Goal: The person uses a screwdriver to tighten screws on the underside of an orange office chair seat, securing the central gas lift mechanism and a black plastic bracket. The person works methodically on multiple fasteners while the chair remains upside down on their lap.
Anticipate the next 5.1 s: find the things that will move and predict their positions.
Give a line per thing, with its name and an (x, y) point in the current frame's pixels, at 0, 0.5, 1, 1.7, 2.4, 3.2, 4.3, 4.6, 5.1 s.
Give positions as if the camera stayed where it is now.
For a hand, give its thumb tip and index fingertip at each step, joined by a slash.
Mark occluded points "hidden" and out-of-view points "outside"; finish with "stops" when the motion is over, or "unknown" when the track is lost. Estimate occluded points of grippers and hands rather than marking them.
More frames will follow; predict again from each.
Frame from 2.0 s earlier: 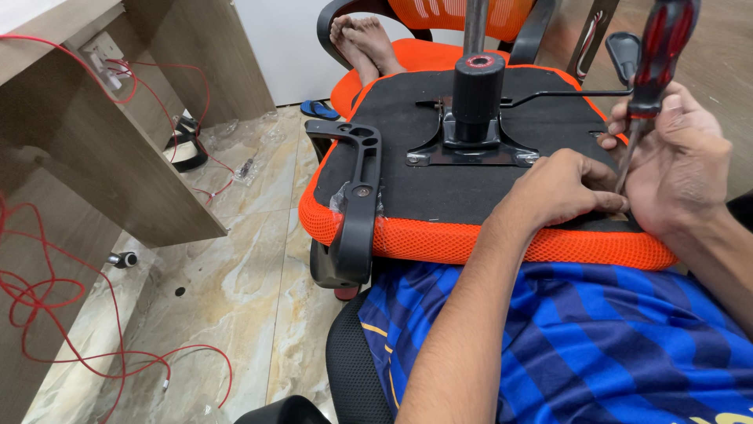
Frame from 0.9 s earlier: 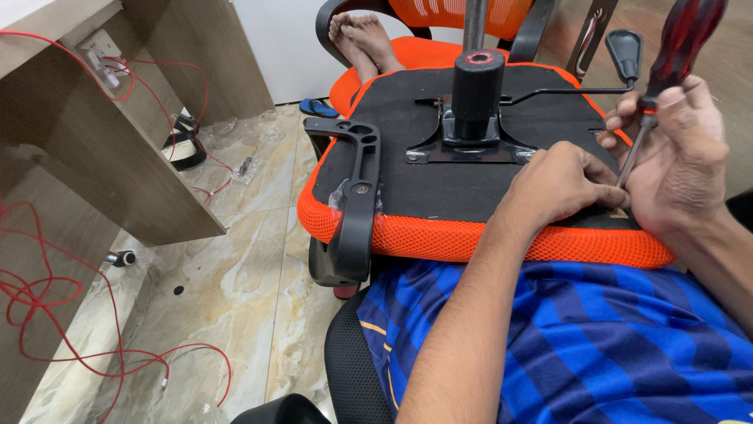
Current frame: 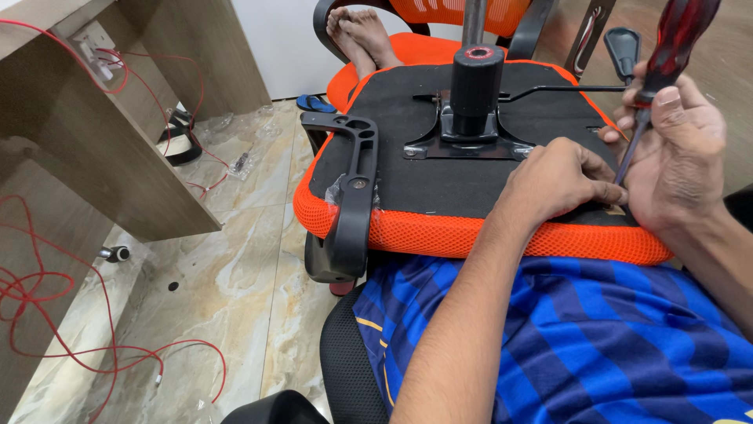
red and black screwdriver: (649, 94) (640, 93) (645, 93) (651, 90) (655, 86) (661, 88) (666, 85) (657, 87) (668, 84)
right hand: (672, 90)/(649, 90) (659, 92)/(646, 87) (662, 98)/(653, 95) (673, 96)/(655, 93) (669, 97)/(671, 75) (683, 97)/(668, 86) stops

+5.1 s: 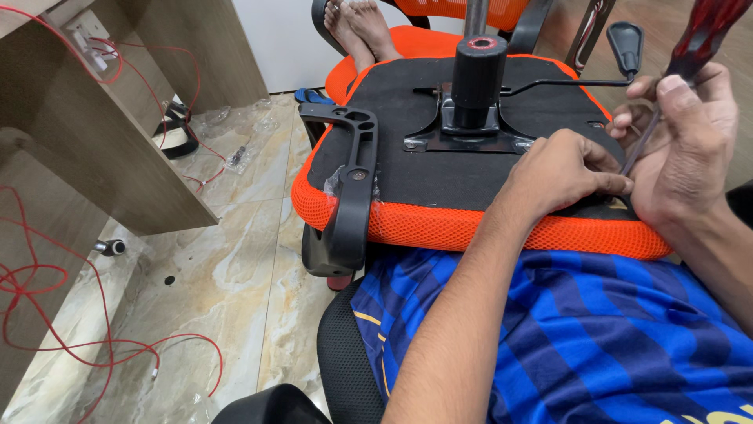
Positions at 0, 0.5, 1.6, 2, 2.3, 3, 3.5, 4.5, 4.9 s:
right hand: (687, 86)/(674, 77) (691, 88)/(668, 89) (694, 91)/(668, 93) (700, 91)/(669, 93) (691, 91)/(666, 96) (685, 87)/(677, 82) (688, 96)/(673, 92) (683, 98)/(664, 96) (679, 100)/(669, 93)

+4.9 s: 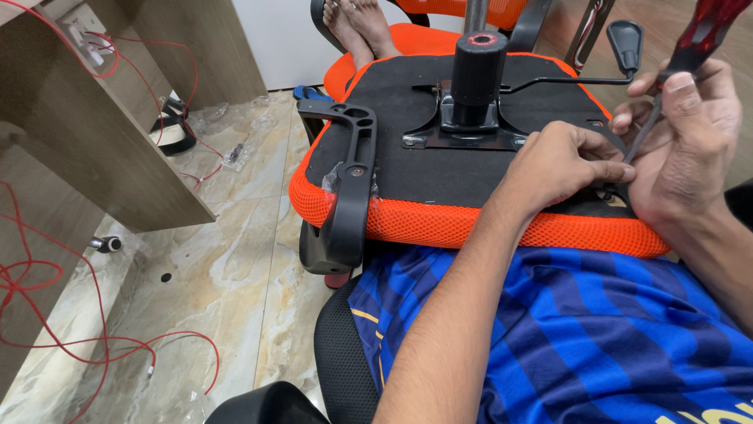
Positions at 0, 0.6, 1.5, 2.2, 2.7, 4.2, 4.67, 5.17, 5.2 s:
red and black screwdriver: (674, 73) (681, 80) (673, 75) (672, 77) (689, 79) (677, 110) (578, 88) (596, 100) (599, 97)
small metal screw: hidden hidden hidden hidden hidden hidden (561, 79) (545, 90) (543, 89)
left hand: (630, 179)/(618, 165) (623, 202)/(616, 173) (627, 188)/(612, 170) (634, 190)/(620, 174) (634, 189)/(607, 182) (580, 116)/(576, 112) (550, 92)/(542, 94) (539, 94)/(546, 84) (539, 95)/(546, 85)
right hand: (682, 97)/(671, 91) (688, 91)/(662, 91) (666, 89)/(670, 81) (705, 86)/(668, 89) (717, 88)/(684, 88) (713, 82)/(696, 99) (561, 102)/(558, 93) (542, 102)/(547, 97) (543, 102)/(548, 96)

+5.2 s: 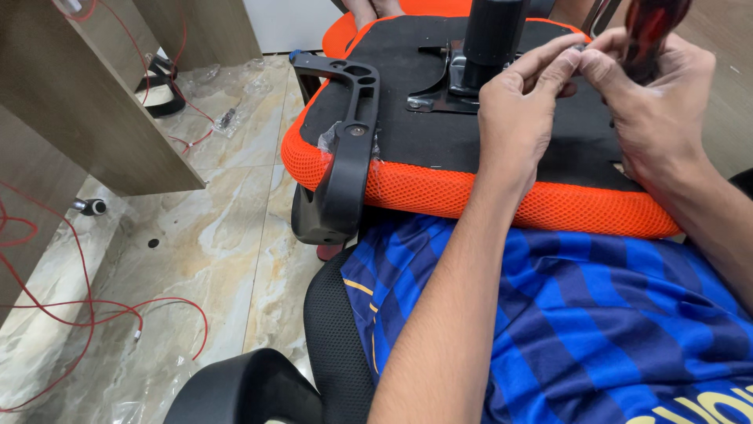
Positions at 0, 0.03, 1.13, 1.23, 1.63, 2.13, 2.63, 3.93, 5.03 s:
red and black screwdriver: (641, 59) (645, 56) (632, 71) (633, 72) (630, 71) (634, 69) (653, 42) (609, 1) outside
small metal screw: (581, 48) (579, 47) (569, 59) (570, 61) (571, 54) (573, 54) hidden hidden hidden
left hand: (573, 54)/(581, 44) (573, 55)/(581, 45) (562, 62)/(568, 47) (563, 61)/(569, 45) (562, 61)/(567, 49) (566, 56)/(569, 43) (523, 78)/(518, 77) (548, 93)/(547, 99) (546, 88)/(545, 97)
right hand: (578, 60)/(585, 55) (580, 60)/(586, 54) (575, 66)/(577, 61) (574, 68)/(576, 63) (573, 67)/(575, 63) (575, 66)/(579, 62) (671, 15)/(666, 26) outside/(597, 2) outside/(603, 12)

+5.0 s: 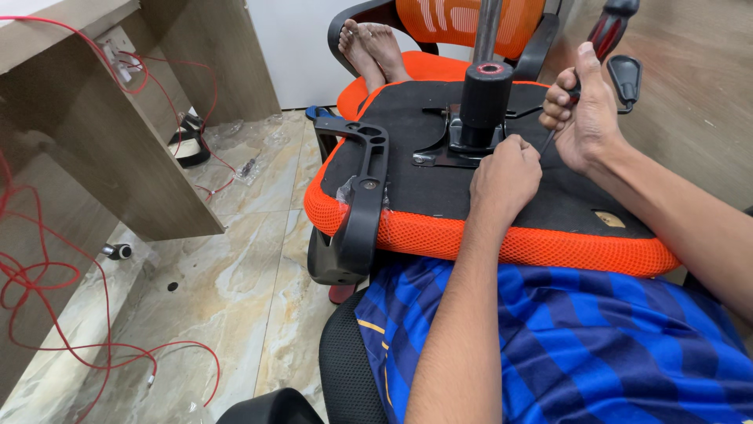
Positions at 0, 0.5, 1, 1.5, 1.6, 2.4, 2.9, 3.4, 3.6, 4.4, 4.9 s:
red and black screwdriver: (585, 77) (582, 74) (574, 75) (566, 81) (580, 79) (554, 85) (569, 78) (555, 79) (565, 86) (554, 85) (563, 83)
left hand: (529, 149)/(530, 155) (529, 148)/(529, 155) (529, 150)/(530, 154) (528, 162)/(526, 148) (528, 160)/(526, 148) (544, 155)/(527, 149) (538, 147)/(530, 151) (537, 146)/(532, 140) (537, 145)/(533, 141) (539, 147)/(532, 144) (541, 147)/(538, 142)
right hand: (593, 44)/(573, 88) (571, 61)/(568, 60) (552, 44)/(572, 79) (575, 46)/(567, 63) (587, 46)/(573, 64) (579, 56)/(551, 90) (557, 51)/(560, 71) (554, 59)/(554, 67) (579, 48)/(560, 63) (557, 59)/(556, 59) (580, 55)/(557, 61)

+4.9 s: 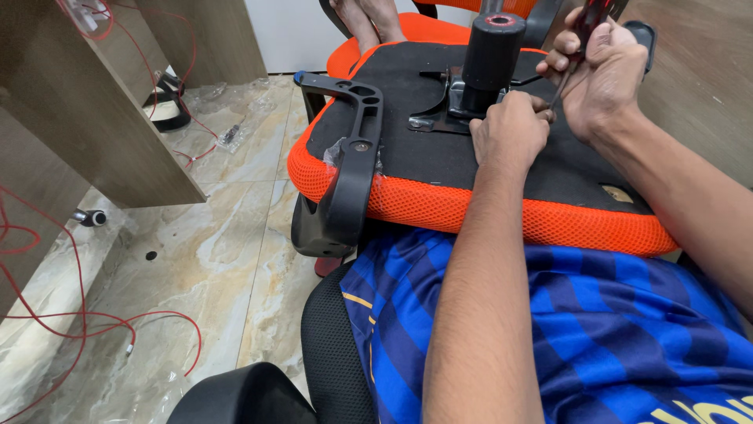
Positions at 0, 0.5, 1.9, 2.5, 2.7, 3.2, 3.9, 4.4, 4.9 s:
red and black screwdriver: (579, 45) (568, 44) (572, 48) (565, 45) (563, 44) (574, 39) stops
right hand: (600, 13)/(574, 20) (583, 23)/(562, 27) (589, 31)/(572, 35) (582, 31)/(571, 31) (572, 33)/(565, 32) (575, 32)/(570, 29) (576, 37)/(573, 33) (570, 38)/(566, 36) (575, 34)/(566, 38)

